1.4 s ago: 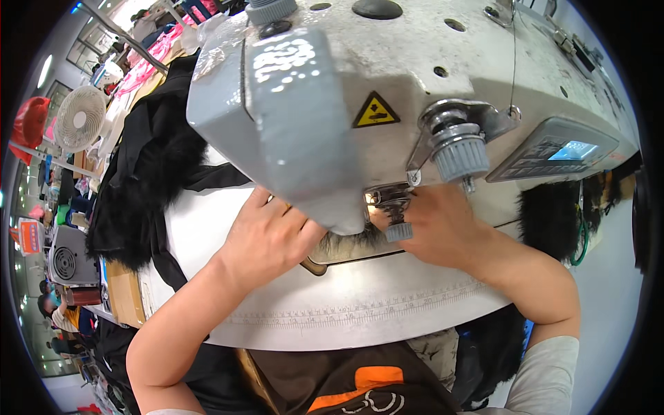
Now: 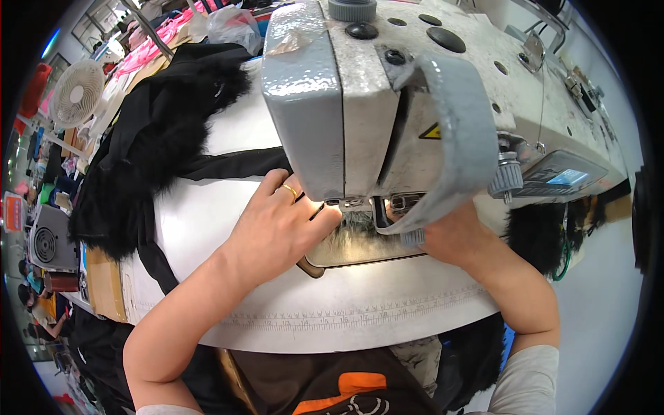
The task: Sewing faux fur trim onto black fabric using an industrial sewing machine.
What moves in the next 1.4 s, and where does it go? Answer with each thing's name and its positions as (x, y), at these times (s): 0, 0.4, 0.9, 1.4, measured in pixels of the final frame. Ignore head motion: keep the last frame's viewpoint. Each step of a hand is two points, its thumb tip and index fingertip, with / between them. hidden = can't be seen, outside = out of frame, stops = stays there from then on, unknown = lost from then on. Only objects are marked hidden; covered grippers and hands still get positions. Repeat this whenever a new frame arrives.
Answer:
black faux fur trim with fabric strip: (356, 225) (356, 225) (362, 240) (341, 247)
left hand: (309, 227)/(318, 217) (309, 225)/(318, 216) (319, 250)/(336, 230) (302, 237)/(325, 216)
right hand: (402, 219)/(400, 212) (401, 220)/(400, 214) (398, 236)/(389, 227) (378, 250)/(367, 241)

